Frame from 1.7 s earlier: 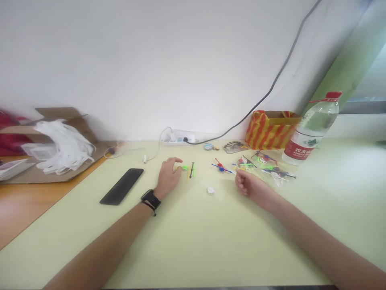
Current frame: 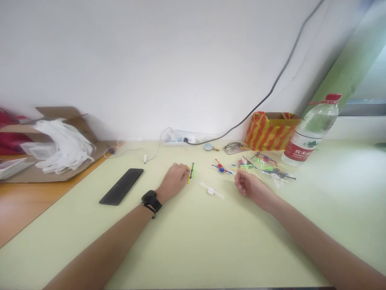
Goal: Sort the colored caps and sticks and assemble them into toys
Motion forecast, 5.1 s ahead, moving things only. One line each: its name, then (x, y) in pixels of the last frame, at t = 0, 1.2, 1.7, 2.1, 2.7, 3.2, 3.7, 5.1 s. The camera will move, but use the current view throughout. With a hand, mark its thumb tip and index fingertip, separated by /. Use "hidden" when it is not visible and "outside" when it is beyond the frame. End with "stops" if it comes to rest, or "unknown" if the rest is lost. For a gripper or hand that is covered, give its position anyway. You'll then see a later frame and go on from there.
white cap-and-stick spinner: (211, 191) (211, 191) (209, 190) (218, 173) stops
yellow cap: hidden hidden hidden hidden hidden hidden (209, 185) (215, 191)
yellow stick: (188, 180) (187, 180) (191, 178) (194, 177) (210, 192) (217, 194) (209, 185) (213, 194)
left hand: (188, 172)/(189, 176) (194, 171)/(191, 181) (196, 172)/(189, 182) (197, 172)/(192, 182) (211, 183)/(209, 193) (215, 189)/(215, 197) (216, 190)/(214, 183) (217, 194)/(218, 192)
right hand: (236, 169)/(237, 183) (226, 184)/(229, 190) (217, 210)/(208, 199) (225, 191)/(219, 180) (218, 193)/(213, 193) (215, 197)/(217, 199) (220, 188)/(217, 192) (223, 188)/(221, 189)

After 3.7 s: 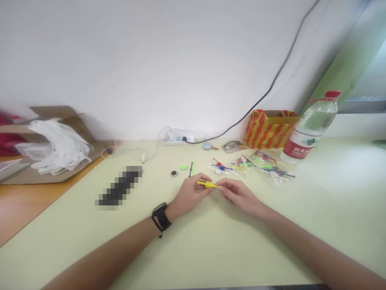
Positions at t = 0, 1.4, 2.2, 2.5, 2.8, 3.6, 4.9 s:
yellow cap: (208, 184) (214, 191) (212, 186) (207, 177) (197, 169) (205, 177) (208, 181)
yellow stick: (208, 184) (213, 193) hidden hidden hidden hidden (208, 186)
left hand: (215, 190)/(213, 182) (216, 193)/(218, 192) (212, 189)/(209, 185) (206, 177)/(206, 174) (195, 166)/(198, 169) (204, 177)/(205, 174) (207, 179)/(208, 179)
right hand: (219, 187)/(216, 191) (222, 187)/(220, 188) (231, 175)/(238, 200) (226, 177)/(237, 197) (226, 178)/(237, 196) (221, 187)/(233, 199) (222, 194)/(214, 180)

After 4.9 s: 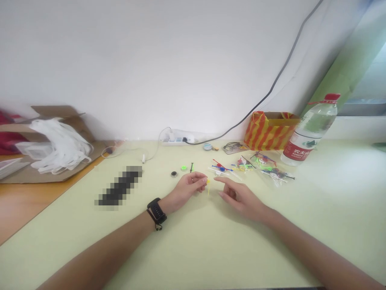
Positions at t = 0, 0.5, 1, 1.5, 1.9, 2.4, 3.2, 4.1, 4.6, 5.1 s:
yellow cap: (208, 182) (210, 185) (205, 176) (202, 174) (203, 180) (210, 177) (207, 177) stops
yellow stick: (209, 187) hidden hidden hidden (203, 179) stops
left hand: (208, 180)/(208, 180) (210, 184)/(209, 184) (204, 175)/(204, 178) (201, 172)/(199, 173) (204, 183)/(200, 172) (209, 196)/(215, 182) (187, 173)/(188, 166) (181, 170)/(186, 169) (187, 172)/(190, 174) (187, 170)/(188, 172)
right hand: (223, 195)/(214, 182) (223, 190)/(238, 205) (223, 192)/(222, 187) (221, 182)/(220, 166) (221, 179)/(216, 171) (221, 179)/(215, 171) (232, 174)/(233, 182) (239, 167)/(241, 183) (225, 175)/(221, 175) (225, 176)/(220, 173)

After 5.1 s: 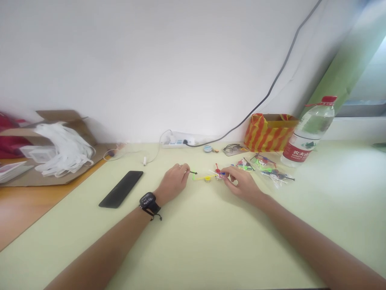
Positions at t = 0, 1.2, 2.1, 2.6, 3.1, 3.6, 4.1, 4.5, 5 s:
black stick: (192, 172) (214, 180) (210, 179) (206, 186) (207, 187) (206, 186) (203, 190) (203, 194) (209, 193)
left hand: (188, 171)/(189, 174) (206, 184)/(205, 193) (212, 192)/(212, 185) (213, 192)/(215, 187) (208, 193)/(215, 189) (211, 193)/(216, 184) (209, 192)/(213, 189) (208, 196)/(212, 196) (211, 198)/(212, 194)
right hand: (226, 177)/(221, 174) (212, 188)/(211, 189) (217, 182)/(209, 182) (215, 193)/(207, 185) (214, 193)/(210, 187) (218, 188)/(211, 187) (217, 190)/(213, 188) stops

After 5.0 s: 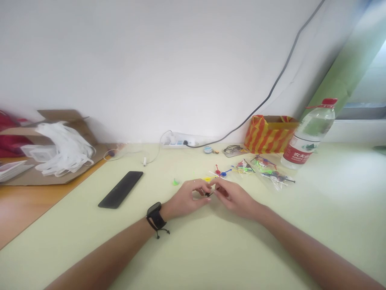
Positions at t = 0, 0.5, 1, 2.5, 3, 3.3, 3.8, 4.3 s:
yellow cap: (207, 180) (207, 180) (207, 180) (208, 179) (209, 185) (210, 189) stops
black cap: (207, 194) (205, 185) (205, 182) (196, 172) (195, 171) (199, 174) (206, 182) (198, 176)
black stick: (209, 195) (207, 189) (206, 185) (198, 172) (197, 172) (200, 175) (208, 184) hidden
left hand: (211, 199)/(212, 196) (207, 190)/(203, 186) (206, 188)/(200, 183) (198, 175)/(194, 172) (197, 173)/(193, 171) (198, 176)/(197, 172) (205, 184)/(204, 180) (200, 176)/(196, 174)
right hand: (217, 194)/(211, 190) (220, 186)/(214, 179) (217, 189)/(230, 199) (216, 196)/(209, 186) (213, 201)/(204, 190) (216, 194)/(207, 183) (216, 192)/(216, 194) (215, 189)/(228, 201)

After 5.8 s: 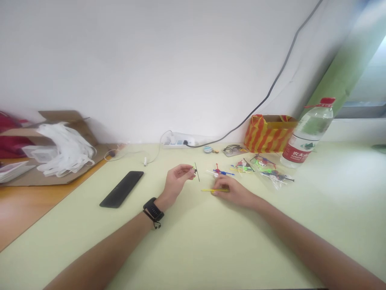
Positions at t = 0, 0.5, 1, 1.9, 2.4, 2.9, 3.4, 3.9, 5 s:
black cap: (195, 171) (203, 176) (205, 177) (199, 171) (193, 168) (197, 178) hidden hidden hidden
black stick: (197, 172) (205, 179) (206, 178) (200, 171) (194, 167) (200, 179) (210, 192) (209, 197) (213, 182)
left hand: (196, 170)/(193, 169) (204, 179)/(203, 175) (204, 180)/(204, 175) (198, 172)/(197, 168) (191, 167)/(192, 166) (199, 182)/(195, 183) (203, 191)/(207, 191) (207, 197)/(208, 194) (188, 179)/(187, 172)
right hand: (212, 192)/(215, 195) (220, 184)/(216, 167) (226, 172)/(237, 188) (220, 176)/(230, 191) (219, 180)/(229, 190) (218, 190)/(220, 193) (218, 192)/(219, 195) (218, 193)/(218, 195) (218, 189)/(213, 189)

